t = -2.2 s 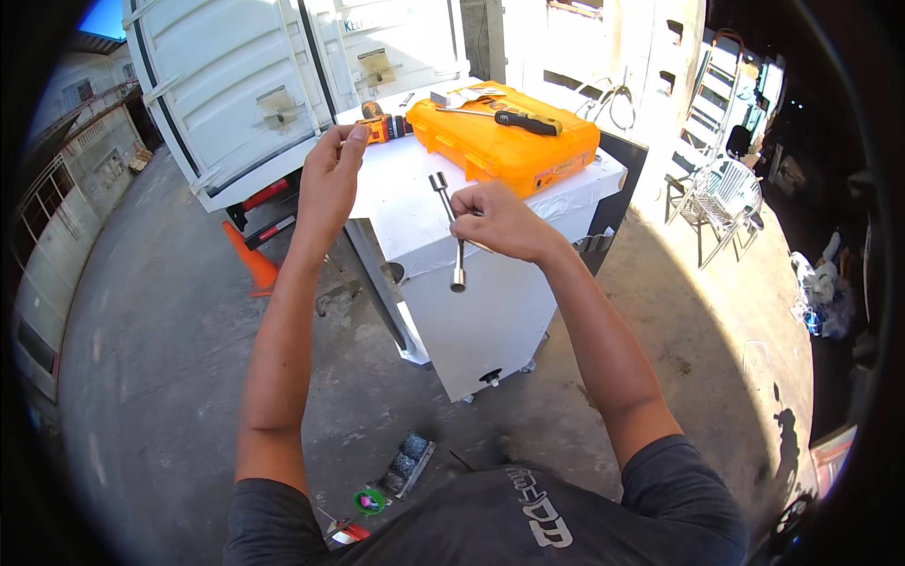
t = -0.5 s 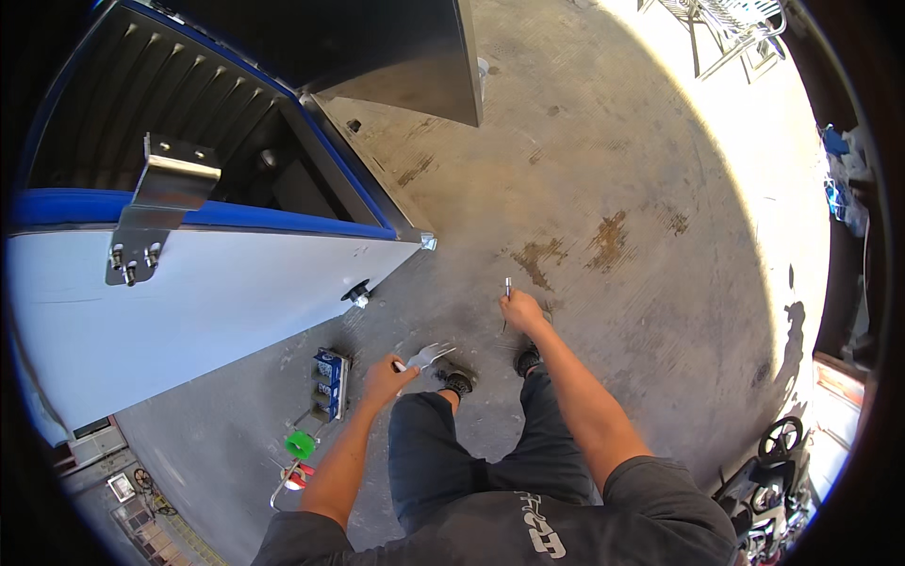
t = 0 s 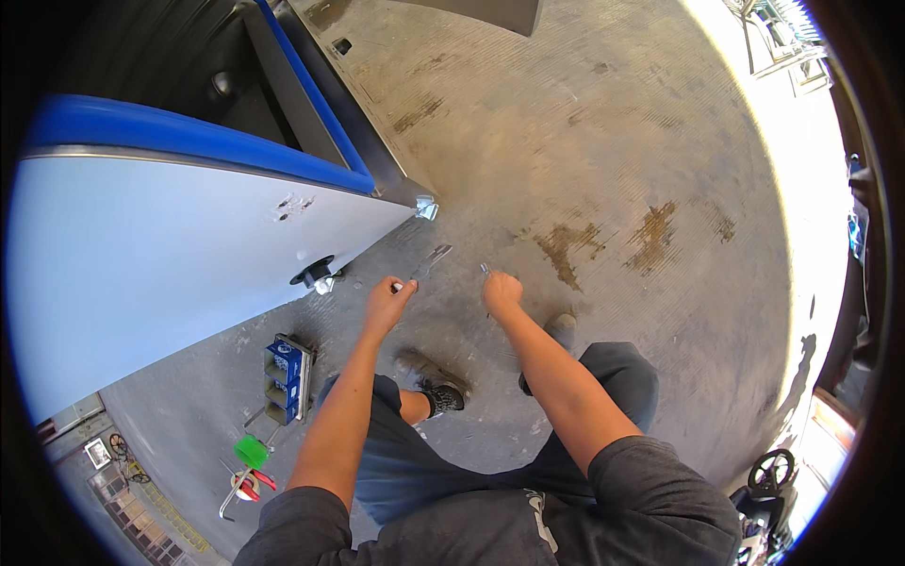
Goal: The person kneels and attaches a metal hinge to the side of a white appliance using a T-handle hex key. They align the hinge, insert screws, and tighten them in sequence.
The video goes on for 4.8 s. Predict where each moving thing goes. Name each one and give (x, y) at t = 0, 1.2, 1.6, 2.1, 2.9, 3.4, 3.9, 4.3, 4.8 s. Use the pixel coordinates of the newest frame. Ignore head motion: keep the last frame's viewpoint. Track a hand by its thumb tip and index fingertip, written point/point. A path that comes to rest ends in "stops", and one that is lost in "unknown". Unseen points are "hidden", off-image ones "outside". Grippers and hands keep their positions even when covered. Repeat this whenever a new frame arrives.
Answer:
Y-shaped socket wrench with hex key: (486, 276) (466, 287) stops
slotted steel hinge bracket: (426, 265) (480, 175) (365, 220) (333, 172) (320, 166) (316, 171) stops
left hand: (416, 283)/(404, 290) (442, 222)/(437, 217) (299, 256)/(317, 237) (311, 251)/(298, 237) (279, 244)/(268, 243) (299, 204)/(281, 221) (291, 190)/(280, 198) (287, 192)/(279, 194) (294, 190)/(283, 189)
right hand: (488, 280)/(491, 284) (482, 187)/(473, 184) (385, 211)/(386, 180) (363, 170)/(367, 138) (341, 157)/(354, 121) (335, 164)/(348, 127) (336, 167)/(349, 132) stops

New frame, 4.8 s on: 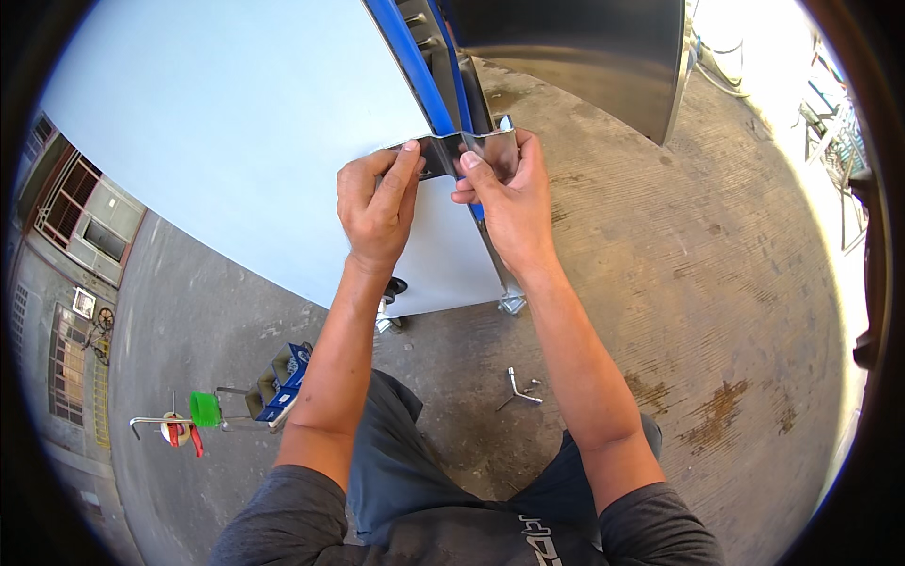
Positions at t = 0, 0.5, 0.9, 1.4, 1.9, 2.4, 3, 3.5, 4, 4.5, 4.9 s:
left hand: (419, 163)/(415, 143) (408, 156)/(395, 163) (408, 161)/(404, 151) (418, 165)/(415, 148) (414, 165)/(409, 145) (416, 166)/(408, 146) (413, 162)/(417, 149) (417, 150)/(394, 169) (403, 170)/(404, 167) (413, 161)/(385, 171) (400, 172)/(399, 164)

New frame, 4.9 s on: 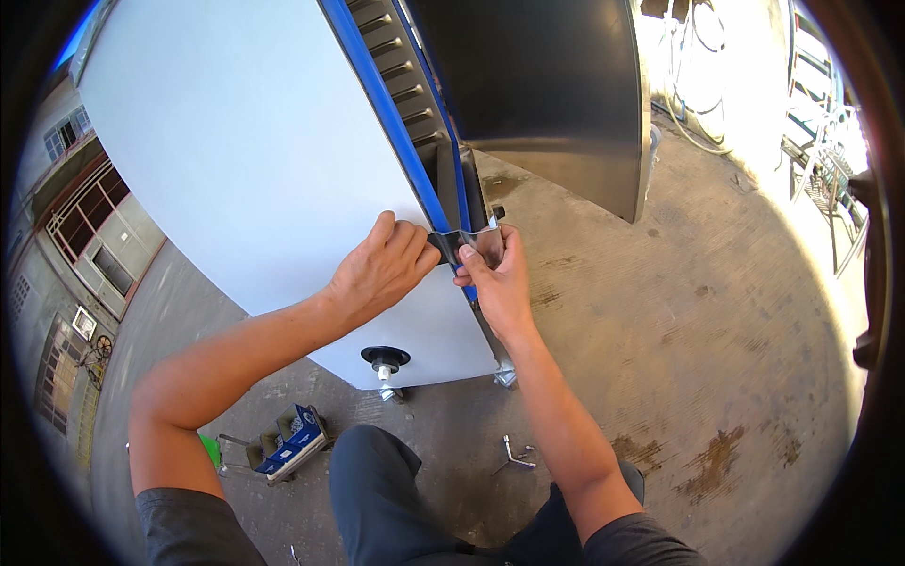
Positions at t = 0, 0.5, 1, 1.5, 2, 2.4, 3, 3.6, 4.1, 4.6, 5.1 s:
slotted steel hinge bracket: (452, 246) (447, 244) (449, 243) (437, 255) (425, 266) (453, 243) stops
steel socket-head screw: (529, 449) (529, 449) (529, 449) (529, 449) (505, 421) (483, 393) (443, 342) (407, 261) stops
left hand: (408, 258)/(407, 251) (418, 250)/(395, 260) (406, 247)/(395, 253) (428, 272)/(421, 260) (531, 448)/(532, 439) (533, 454)/(534, 451) (445, 342)/(447, 336) (414, 261)/(403, 257) (413, 260)/(405, 255) (410, 259)/(397, 261) (408, 262)/(404, 252)

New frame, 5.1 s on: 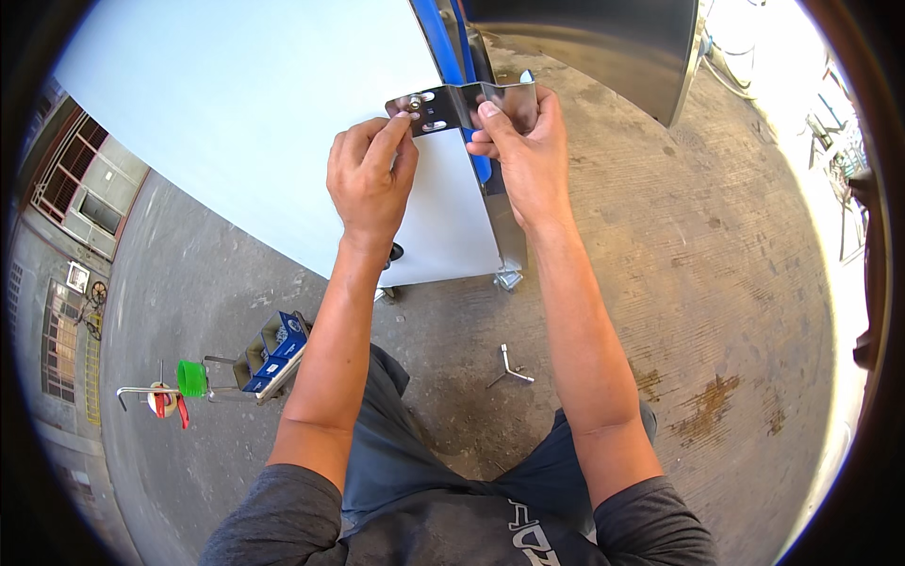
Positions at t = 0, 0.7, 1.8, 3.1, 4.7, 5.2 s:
slotted steel hinge bracket: (461, 106) (459, 106) (459, 106) (498, 180) (457, 110) (457, 110)
steel socket-head screw: hidden hidden hidden (519, 370) (462, 203) (475, 153)
left hand: (404, 132)/(401, 118) (412, 123)/(396, 114) (411, 123)/(396, 120) (505, 307)/(497, 310) (438, 178)/(447, 185) (425, 166)/(446, 170)
right hand: (485, 103)/(508, 93) (483, 102)/(505, 93) (485, 103)/(507, 92) (483, 92)/(506, 96) (447, 203)/(454, 188) (457, 163)/(467, 153)

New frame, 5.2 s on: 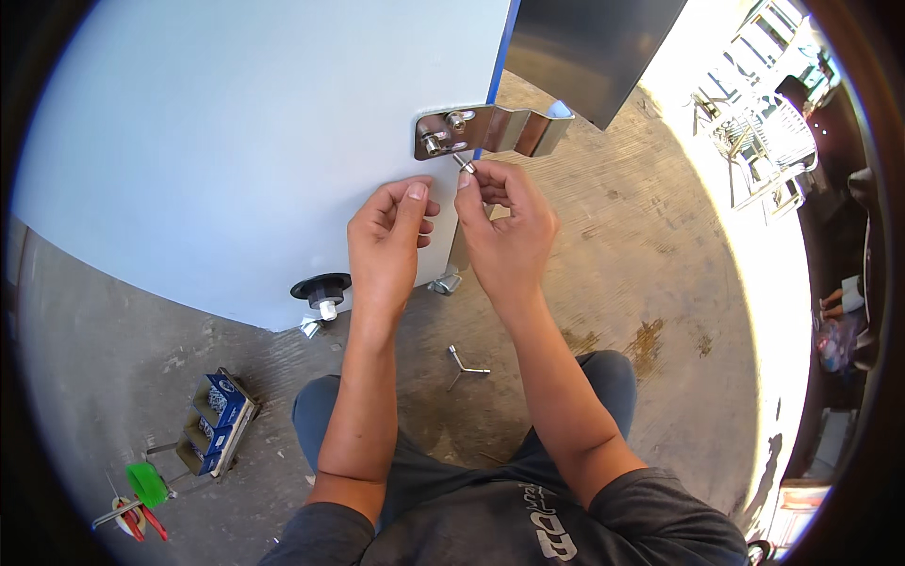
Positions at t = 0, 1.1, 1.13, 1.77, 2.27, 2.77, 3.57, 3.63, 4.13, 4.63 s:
steel socket-head screw: (464, 164) hidden hidden (454, 148) stops
left hand: (418, 183)/(431, 184) (398, 185)/(418, 191) (398, 186)/(419, 192) (394, 179)/(415, 185) (393, 177)/(414, 183) stops
right hand: (463, 179)/(473, 168) (457, 149)/(465, 174) (458, 148)/(463, 175) (450, 148)/(465, 160) (456, 139)/(439, 170) (449, 138)/(448, 173) (461, 140)/(444, 170) (460, 140)/(454, 164) (456, 142)/(448, 170) (456, 140)/(455, 162)

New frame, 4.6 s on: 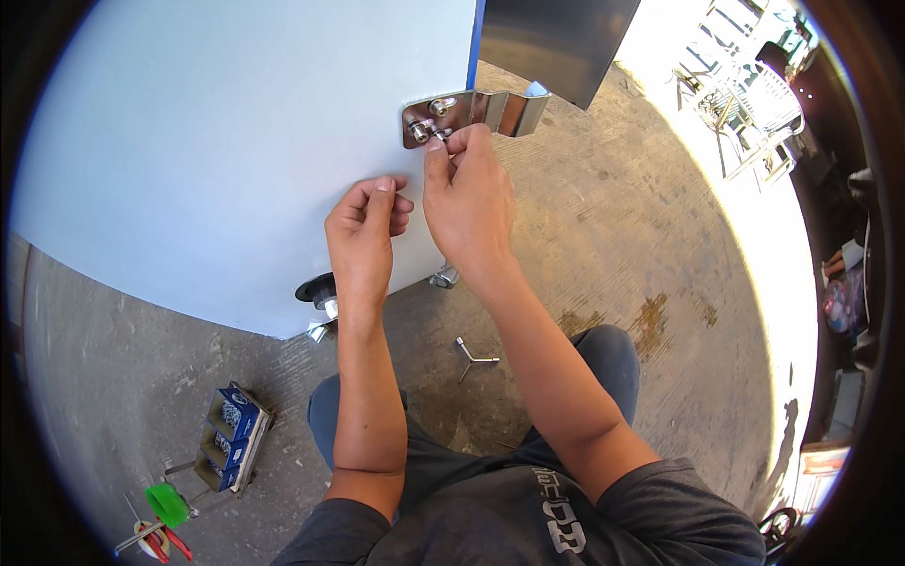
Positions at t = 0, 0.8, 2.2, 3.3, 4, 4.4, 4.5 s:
Y-shaped socket wrench with hex key: (471, 359) (471, 359) (456, 320) (487, 223) (479, 192) (474, 180) (472, 177)
slotted steel hinge bracket: (475, 113) (475, 113) (526, 115) (437, 118) (455, 112) (464, 105) (463, 106)
left hand: (384, 179)/(402, 182) (385, 177)/(404, 182) (525, 116)/(528, 81) (496, 113)/(510, 75) (495, 102)/(508, 71) stops
right hand: (444, 134)/(446, 156) (444, 127)/(428, 161) (459, 324)/(458, 324) (479, 230)/(476, 207) (483, 209)/(483, 191) (477, 204)/(478, 186) (474, 202)/(476, 186)

